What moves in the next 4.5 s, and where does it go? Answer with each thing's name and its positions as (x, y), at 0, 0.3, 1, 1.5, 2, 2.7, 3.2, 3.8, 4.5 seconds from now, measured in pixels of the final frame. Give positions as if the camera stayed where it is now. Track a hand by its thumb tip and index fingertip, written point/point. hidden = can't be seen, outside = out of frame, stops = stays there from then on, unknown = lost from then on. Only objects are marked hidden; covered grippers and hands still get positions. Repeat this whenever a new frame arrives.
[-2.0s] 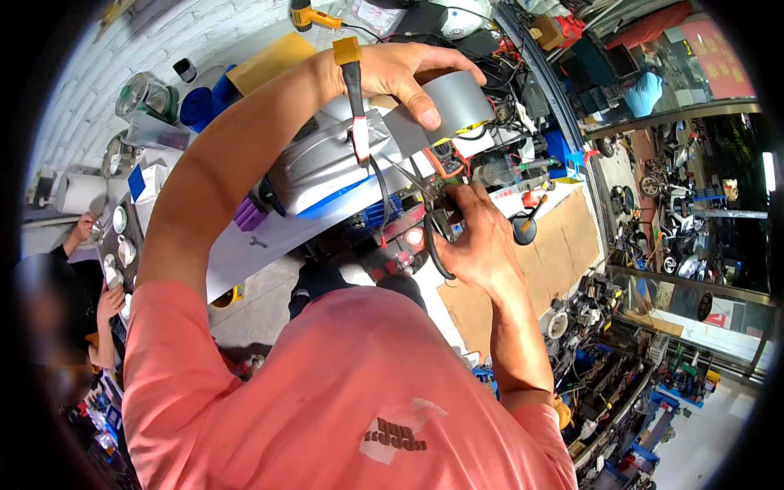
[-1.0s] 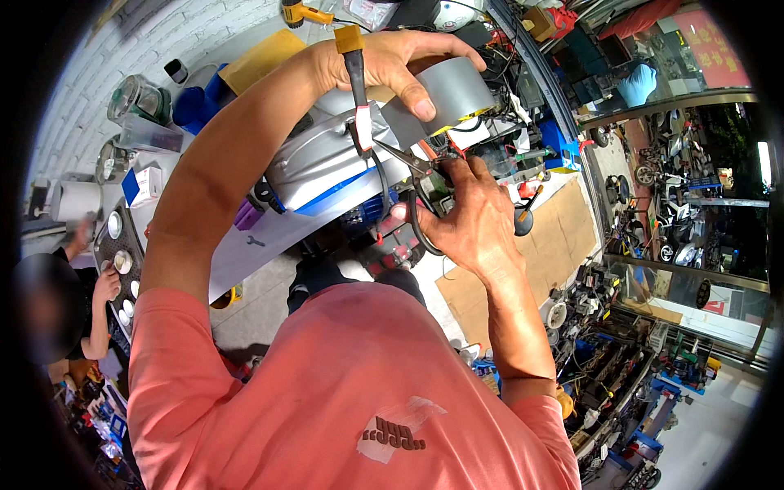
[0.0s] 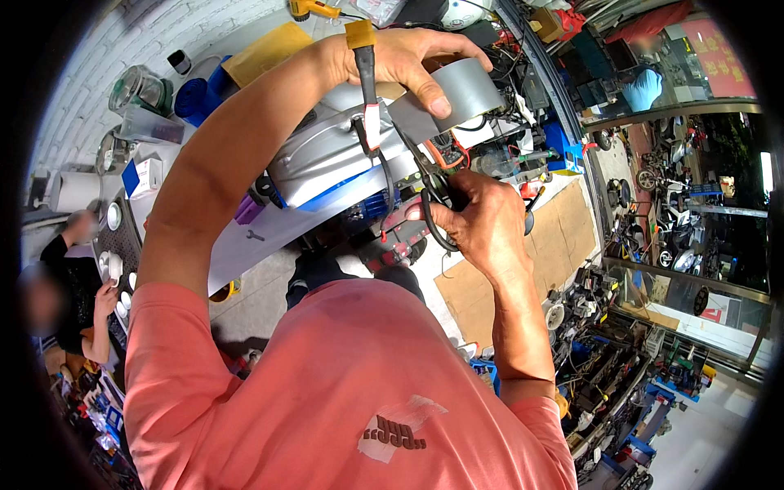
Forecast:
roll of silver duct tape: (464, 92) (463, 91) (459, 91) (463, 67) (260, 37) (404, 223) (398, 160) hidden hidden
black-handled scissors: (431, 181) (430, 178) (429, 178) (423, 160) (413, 162) stops
silver-taped blue battery pack with cables: (331, 157) (331, 157) (331, 157) (331, 157) (331, 157) (331, 157) (331, 157) (331, 157) (356, 154)
left hand: (440, 119)/(487, 74) (449, 117)/(487, 72) (448, 115)/(482, 71) (471, 72)/(481, 41) (226, 23)/(252, 28) (400, 211)/(410, 228) (386, 194)/(391, 205) (241, 195)/(229, 172) (357, 176)/(363, 126)
right hand: (409, 215)/(451, 203) (411, 211)/(454, 202) (409, 200)/(454, 190) (403, 174)/(446, 157) (410, 169)/(427, 163) (409, 212)/(416, 196) (398, 172)/(401, 161) (372, 107)/(372, 102) (360, 111)/(366, 108)

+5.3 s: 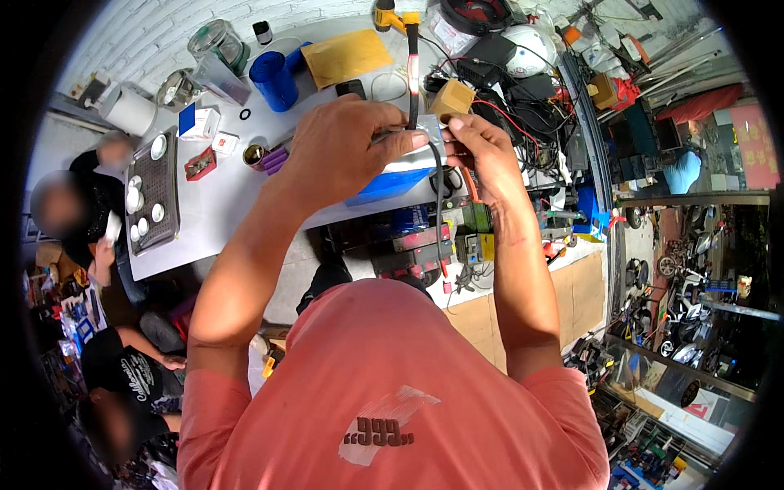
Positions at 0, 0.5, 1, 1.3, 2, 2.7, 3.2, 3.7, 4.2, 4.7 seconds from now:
silver-taped blue battery pack with cables: (398, 162) (383, 157) (381, 158) (387, 157) (388, 155) (394, 152) (396, 155) (407, 160) (403, 155) (408, 160)
left hand: (410, 147)/(397, 132) (350, 197)/(360, 142) (367, 183)/(370, 142) (373, 180)/(378, 149) (375, 175)/(380, 158) (378, 182)/(396, 157) (370, 186)/(406, 156) (384, 202)/(418, 152) (402, 192)/(403, 126) (421, 177)/(409, 139)
right hand: (446, 124)/(438, 120) (434, 183)/(435, 142) (421, 171)/(425, 158) (422, 172)/(422, 162) (424, 171)/(422, 162) (422, 176)/(423, 170) (423, 174)/(423, 163) (431, 171)/(443, 126) (408, 150)/(434, 135) (434, 145)/(433, 170)

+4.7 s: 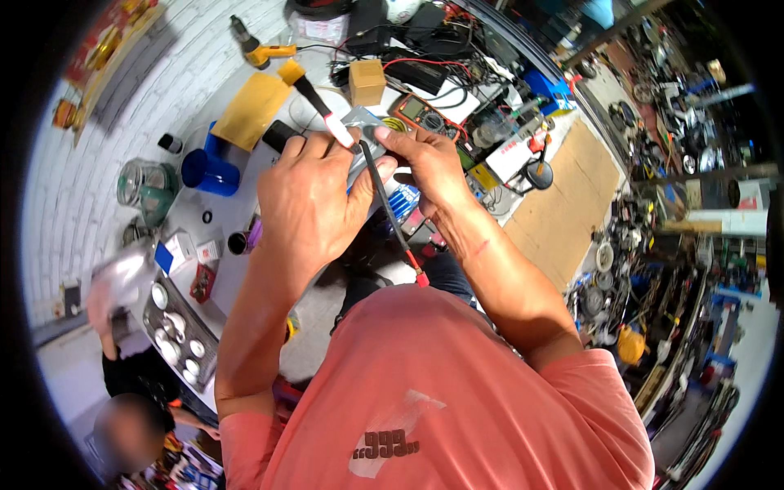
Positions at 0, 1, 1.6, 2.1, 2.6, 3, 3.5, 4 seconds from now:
silver-taped blue battery pack with cables: (363, 157) (361, 149) (366, 150) (365, 146) (364, 153) (331, 168) (334, 175) (325, 184)
left hand: (384, 164)/(351, 139) (388, 194)/(349, 167) (384, 194)/(356, 147) (383, 189)/(357, 143) (378, 195)/(349, 140) (341, 219)/(315, 165) (331, 216)/(322, 167) (331, 217)/(319, 173)
right hand: (376, 129)/(390, 149) (378, 132)/(398, 145) (388, 130)/(400, 148) (411, 118)/(417, 141) (380, 122)/(396, 133) (381, 155)/(385, 121) (368, 227)/(355, 168) (356, 254)/(340, 178)

